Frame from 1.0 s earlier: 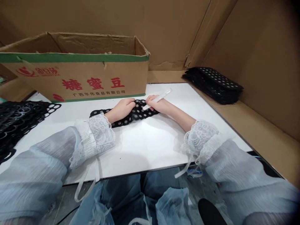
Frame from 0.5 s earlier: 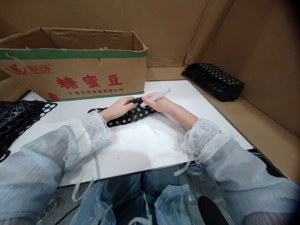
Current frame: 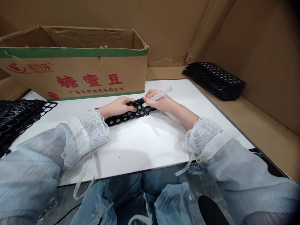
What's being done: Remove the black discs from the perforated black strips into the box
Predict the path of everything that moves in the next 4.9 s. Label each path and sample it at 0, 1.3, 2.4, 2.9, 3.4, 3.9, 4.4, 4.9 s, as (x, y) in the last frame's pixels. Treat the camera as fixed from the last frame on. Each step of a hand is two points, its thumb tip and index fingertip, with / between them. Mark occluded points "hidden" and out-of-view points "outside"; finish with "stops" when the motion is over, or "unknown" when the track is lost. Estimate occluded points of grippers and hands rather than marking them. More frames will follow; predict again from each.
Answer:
black perforated strip: (131, 112) (130, 107) (129, 107) (129, 107) (132, 107) (134, 107) (128, 113) (130, 115)
white pen-shaped tool: (158, 96) (159, 94) (159, 94) (155, 99) (154, 100) (156, 98) (160, 94) (161, 95)
left hand: (137, 110)/(138, 110) (135, 105)/(133, 110) (135, 109)/(130, 110) (137, 110)/(131, 108) (138, 98)/(130, 107) (136, 98)/(134, 97) (134, 94)/(137, 102) (134, 100)/(135, 100)
right hand: (144, 99)/(151, 106) (145, 96)/(151, 107) (144, 96)/(151, 107) (142, 97)/(146, 106) (140, 98)/(146, 107) (143, 96)/(150, 108) (150, 87)/(154, 105) (149, 89)/(150, 103)

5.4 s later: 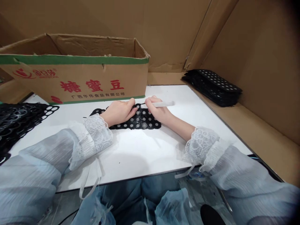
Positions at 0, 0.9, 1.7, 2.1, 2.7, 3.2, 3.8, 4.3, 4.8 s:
black perforated strip: (132, 121) (131, 121) (130, 120) (130, 119) (130, 122) (127, 124) (118, 121) stops
white pen-shaped tool: (160, 104) (161, 100) (159, 103) (161, 102) (155, 108) (155, 110) stops
left hand: (137, 109)/(132, 107) (141, 111)/(137, 115) (140, 109)/(139, 113) (140, 108)/(143, 110) (140, 111)/(144, 110) (140, 113)/(138, 111) (124, 200)/(129, 198) unknown
right hand: (146, 99)/(151, 110) (150, 94)/(154, 108) (147, 100)/(152, 111) (148, 100)/(155, 111) (141, 103)/(145, 111) (141, 105)/(145, 112) (140, 108)/(146, 114) stops

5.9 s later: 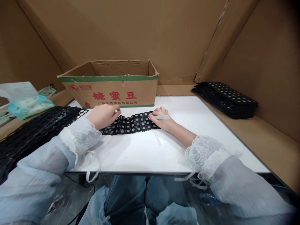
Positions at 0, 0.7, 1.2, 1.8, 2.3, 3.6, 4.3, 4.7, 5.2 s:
black perforated strip: (131, 124) (139, 127) (137, 127) (136, 126) (136, 127) (133, 125) (133, 123) (136, 122) (139, 123)
white pen-shaped tool: (160, 117) (162, 115) (162, 117) (164, 116) (156, 118) (161, 115) (162, 112) (164, 112) (166, 112)
left hand: (121, 112)/(118, 114) (144, 120)/(146, 121) (146, 124)/(145, 124) (144, 124)/(146, 123) (146, 121)/(148, 120) (145, 123)/(145, 125) (144, 114)/(139, 113) (144, 109)/(145, 114) (143, 113)/(144, 111)
right hand: (149, 115)/(152, 121) (153, 117)/(156, 123) (151, 116)/(154, 123) (151, 115)/(155, 122) (148, 113)/(148, 114) (149, 113)/(152, 120) (151, 109)/(155, 116) (153, 106)/(149, 111) (156, 105)/(152, 112)

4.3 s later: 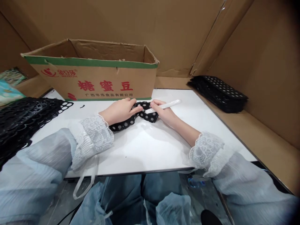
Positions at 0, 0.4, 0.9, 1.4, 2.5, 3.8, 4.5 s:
black perforated strip: (131, 118) (134, 117) (137, 119) (139, 121) (136, 119) (133, 119) (132, 117)
white pen-shaped tool: (163, 106) (166, 106) (168, 106) (164, 114) (160, 109) (152, 114) (161, 109)
left hand: (142, 108)/(136, 106) (143, 103)/(144, 108) (142, 107)/(142, 105) (144, 111)/(143, 111) (140, 109)/(139, 107) (142, 111)/(144, 108) (144, 115)/(144, 113)
right hand: (152, 102)/(155, 111) (154, 99)/(149, 105) (157, 98)/(152, 106) (149, 105)/(153, 111) (147, 106)/(148, 116) (144, 106)/(144, 108) (149, 105)/(153, 116)

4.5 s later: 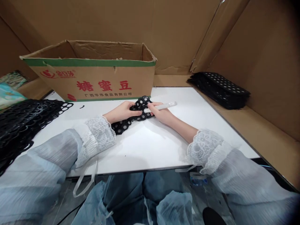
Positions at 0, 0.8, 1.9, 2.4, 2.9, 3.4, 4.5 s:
black perforated strip: (132, 116) (132, 118) (131, 116) (132, 114) (133, 116) (134, 116) (133, 123)
white pen-shaped tool: (160, 107) (151, 109) (159, 107) (154, 110) (161, 104) (163, 104) (161, 104)
left hand: (144, 113)/(143, 112) (144, 111)/(141, 111) (141, 114)/(141, 109) (140, 112)/(141, 107) (143, 111)/(143, 105) (139, 109)/(141, 94) (142, 107)/(139, 113)
right hand: (148, 104)/(153, 114) (142, 104)/(146, 111) (146, 106)/(152, 115) (144, 105)/(149, 112) (149, 100)/(152, 111) (150, 96)/(154, 108) (149, 100)/(152, 107)

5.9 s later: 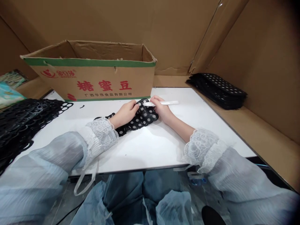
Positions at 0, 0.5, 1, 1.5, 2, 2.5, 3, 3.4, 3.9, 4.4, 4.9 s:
white pen-shaped tool: (161, 103) (162, 103) (162, 103) (152, 115) (157, 107) (162, 102) (160, 105) (161, 105) (157, 113) (160, 101) (163, 102)
left hand: (140, 104)/(137, 110) (145, 109)/(147, 105) (144, 108)/(148, 106) (143, 111)/(143, 110) (139, 106)/(136, 110) (139, 104)/(140, 108) (142, 111)/(143, 112) (143, 111)/(143, 115) (145, 111)/(142, 117) (144, 110)/(143, 116) (144, 108)/(141, 111)
right hand: (150, 98)/(154, 105) (152, 96)/(153, 103) (150, 99)/(156, 105) (143, 106)/(145, 109) (145, 101)/(151, 108) (149, 97)/(149, 104) (147, 104)/(151, 111) (147, 101)/(149, 108) (145, 106)/(147, 111) (149, 98)/(155, 105) (150, 97)/(152, 108)

